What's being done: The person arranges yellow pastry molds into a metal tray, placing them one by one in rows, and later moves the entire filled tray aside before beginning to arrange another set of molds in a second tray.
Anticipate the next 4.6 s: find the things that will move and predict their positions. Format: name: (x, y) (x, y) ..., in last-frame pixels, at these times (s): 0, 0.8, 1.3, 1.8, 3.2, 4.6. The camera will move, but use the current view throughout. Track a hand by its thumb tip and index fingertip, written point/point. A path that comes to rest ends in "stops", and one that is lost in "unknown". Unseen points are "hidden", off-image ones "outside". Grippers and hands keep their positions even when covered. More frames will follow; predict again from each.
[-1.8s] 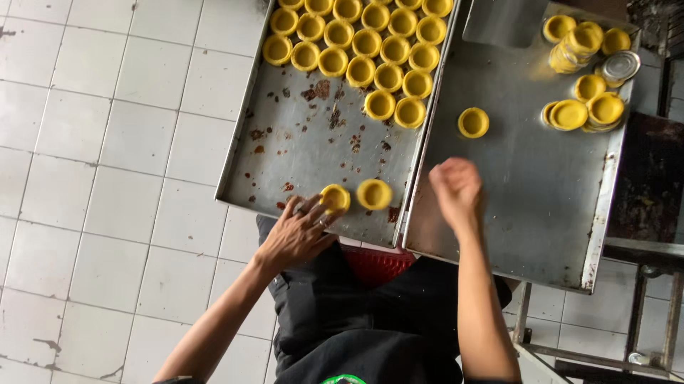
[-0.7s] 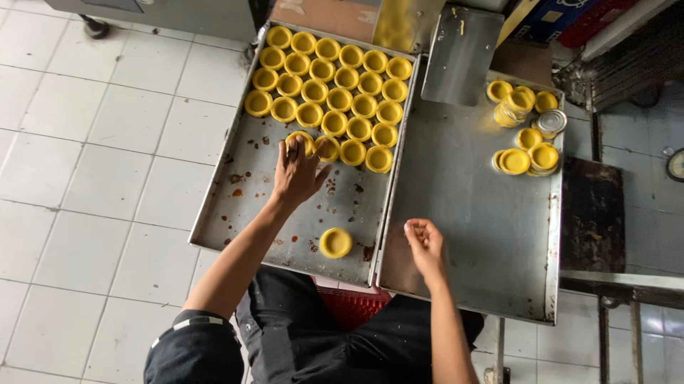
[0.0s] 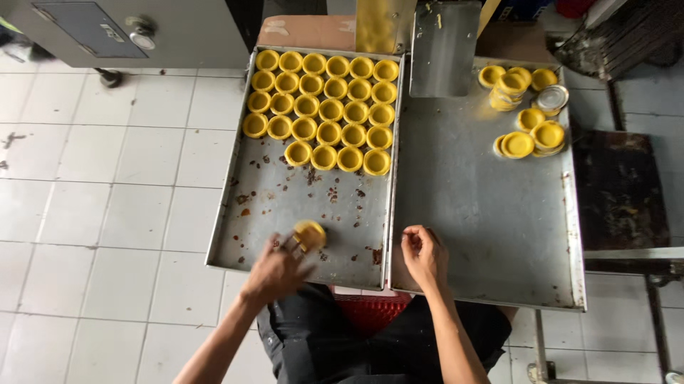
yellow pastry mold: (310, 235) (269, 151) stops
yellow pastry mold: hidden (444, 149) (444, 149) (444, 149) (288, 264) (244, 149)
yellow pastry mold: hidden hidden outside outside (388, 173) (346, 250)
yellow pastry mold: hidden hidden hidden outside hidden (432, 150)
left hand: (306, 273)/(313, 257) (370, 256)/(362, 223) (399, 278)/(389, 241) (395, 274)/(388, 241) (327, 294)/(316, 269) (286, 178)/(273, 150)
right hand: (405, 240)/(405, 239) (403, 241)/(402, 238) (399, 230)/(404, 236) (437, 181)/(465, 177) (406, 176)/(414, 170) (431, 157)/(443, 151)

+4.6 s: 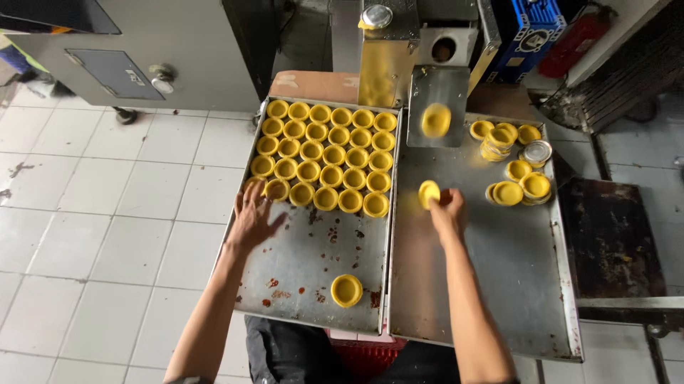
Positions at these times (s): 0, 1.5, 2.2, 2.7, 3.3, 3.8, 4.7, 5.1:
yellow pastry mold: (346, 290) (345, 226) stops
yellow pastry mold: (430, 194) (372, 232) stops
yellow pastry mold: (436, 119) (436, 119) (340, 309) (341, 306) (323, 288) (294, 256) (290, 218) (294, 217)
yellow pastry mold: hidden (435, 219) (417, 244) (361, 287) (361, 287) (323, 263) (317, 222) (319, 222)
yellow pastry mold: hidden hidden (445, 30) (445, 30) (426, 209) (373, 280) (346, 303) (345, 304)
yellow pastry mold: hidden hidden hidden hidden hidden (435, 72) (435, 72) (420, 217)
left hand: (291, 217)/(280, 190) (375, 255)/(370, 236) (350, 342)/(356, 315) (364, 343)/(370, 312) (338, 322)/(332, 293) (325, 289)/(319, 278) (327, 247)/(317, 230) (348, 320)/(345, 302)
right hand: (429, 201)/(440, 196) (403, 275)/(407, 273) (425, 252)/(433, 247) (424, 269)/(427, 264) (432, 207)/(446, 205) (385, 276)/(388, 266) (437, 218)/(453, 215) (429, 217)/(438, 218)

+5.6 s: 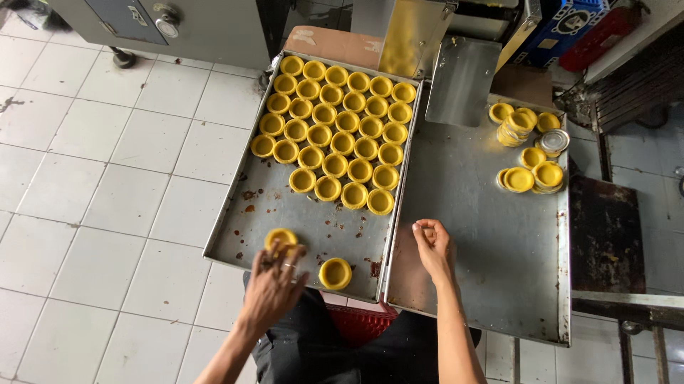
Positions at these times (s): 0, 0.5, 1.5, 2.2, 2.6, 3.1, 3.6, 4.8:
yellow pastry mold: (281, 242) (303, 241) (256, 170) stops
yellow pastry mold: (336, 274) (328, 264) (280, 174) stops
yellow pastry mold: hidden hidden (486, 16) (486, 16) (439, 181) (350, 268) (345, 264) (347, 237)
yellow pastry mold: hidden hidden hidden outside outside outside (463, 201) (383, 237)
yellow pastry mold: hidden hidden hidden hidden hidden outside outside (441, 202)
left hand: (309, 279)/(303, 253) (320, 292)/(326, 276) (299, 214)/(292, 187) (368, 276)/(369, 257) (368, 276)/(370, 258) (363, 272)/(361, 252) (361, 283)/(361, 264) (370, 270)/(372, 249)
right hand: (416, 230)/(417, 232) (417, 240)/(416, 240) (419, 241)/(417, 241) (419, 233)/(420, 231) (443, 187)/(454, 184) (436, 210)/(447, 208) (443, 206)/(451, 205) (438, 201)/(447, 199)

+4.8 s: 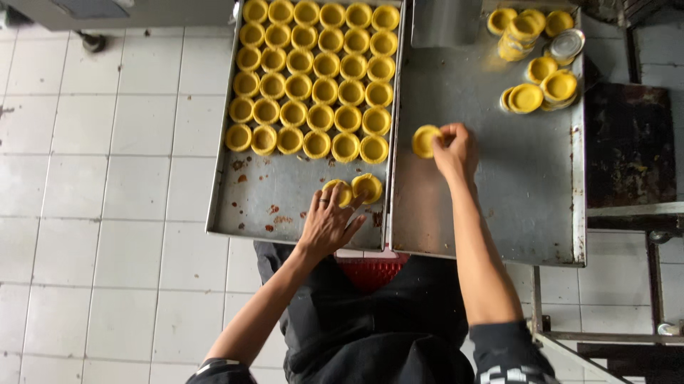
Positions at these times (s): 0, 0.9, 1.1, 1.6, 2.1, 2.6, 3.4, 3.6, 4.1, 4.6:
yellow pastry mold: (338, 193) (341, 176) stops
yellow pastry mold: (427, 141) (292, 198) (305, 172) (313, 175) stops
left hand: (366, 222)/(365, 201) (302, 225)/(301, 200) (328, 213)/(326, 182) (359, 227)/(353, 198) (359, 227)/(352, 210) (360, 228)/(352, 207) (362, 226)/(356, 203) stops
right hand: (431, 139)/(441, 135) (407, 204)/(406, 202) (408, 203)/(408, 202) (415, 196)/(417, 192) (417, 192)/(418, 187) (420, 189)/(422, 187) (411, 199)/(411, 196) stops

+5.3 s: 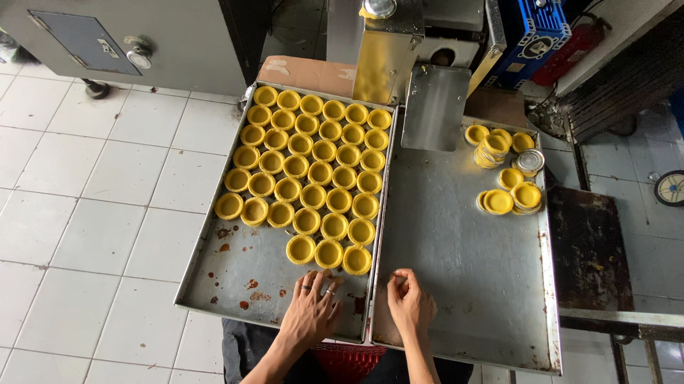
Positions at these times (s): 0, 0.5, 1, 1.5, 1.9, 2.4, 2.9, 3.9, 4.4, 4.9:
yellow pastry mold: hidden hidden hidden hidden (457, 13) (457, 13) (457, 13) (316, 306) (302, 313) (298, 289)
yellow pastry mold: hidden hidden hidden hidden hidden hidden outside outside (413, 253) (322, 312)
left hand: (343, 306)/(342, 284) (343, 305)/(341, 283) (344, 305)/(342, 282) (343, 305)/(342, 283) (343, 305)/(342, 283) (342, 305)/(341, 284) (342, 305)/(339, 283) (341, 323)/(338, 319) (316, 340)/(322, 319) (323, 338)/(319, 304)
right hand: (394, 281)/(393, 280) (394, 282)/(394, 280) (394, 283)/(394, 280) (394, 282)/(395, 282) (394, 282)/(395, 283) (393, 282)/(394, 280) (424, 268)/(431, 264) (426, 255)/(442, 250) (421, 252)/(429, 251) (402, 282)/(401, 282)

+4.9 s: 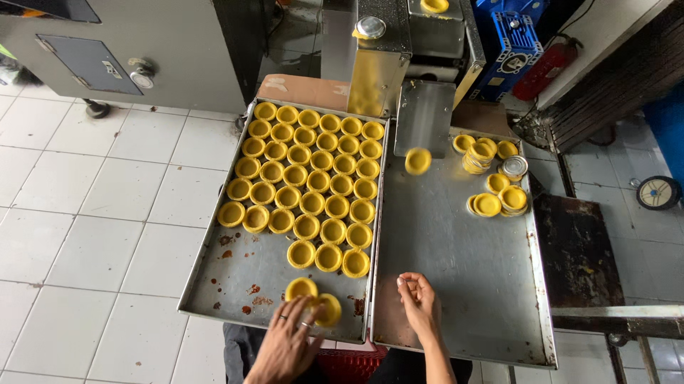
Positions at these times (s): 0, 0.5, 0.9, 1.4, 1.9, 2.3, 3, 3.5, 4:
yellow pastry mold: (301, 291) (274, 276) (239, 247) (241, 243) stops
yellow pastry mold: (326, 310) (306, 293) (269, 252) stops
yellow pastry mold: (418, 161) (418, 161) (419, 211) (335, 320) (335, 320) (335, 320) (242, 290) (227, 285) (225, 282)
yellow pastry mold: (434, 4) (434, 4) (434, 4) (434, 4) (400, 248) (356, 301) stops
yellow pastry mold: hidden hidden (443, 11) (443, 11) (443, 11) (443, 11) (443, 11) (371, 278) (397, 294)
left hand: (326, 341)/(321, 308) (297, 317)/(297, 293) (275, 277)/(266, 251) (289, 285)/(282, 259) (322, 345)/(323, 317) (292, 332)/(287, 303) (254, 318)/(245, 309) (293, 282)/(276, 259) (283, 283)/(271, 257)
right hand: (401, 285)/(400, 285) (423, 217)/(440, 213) (420, 225)/(427, 225) (414, 255)/(421, 251) (407, 256)/(415, 251) (408, 285)/(410, 281) (428, 237)/(433, 229) (425, 268)/(430, 264) (435, 305)/(443, 299)

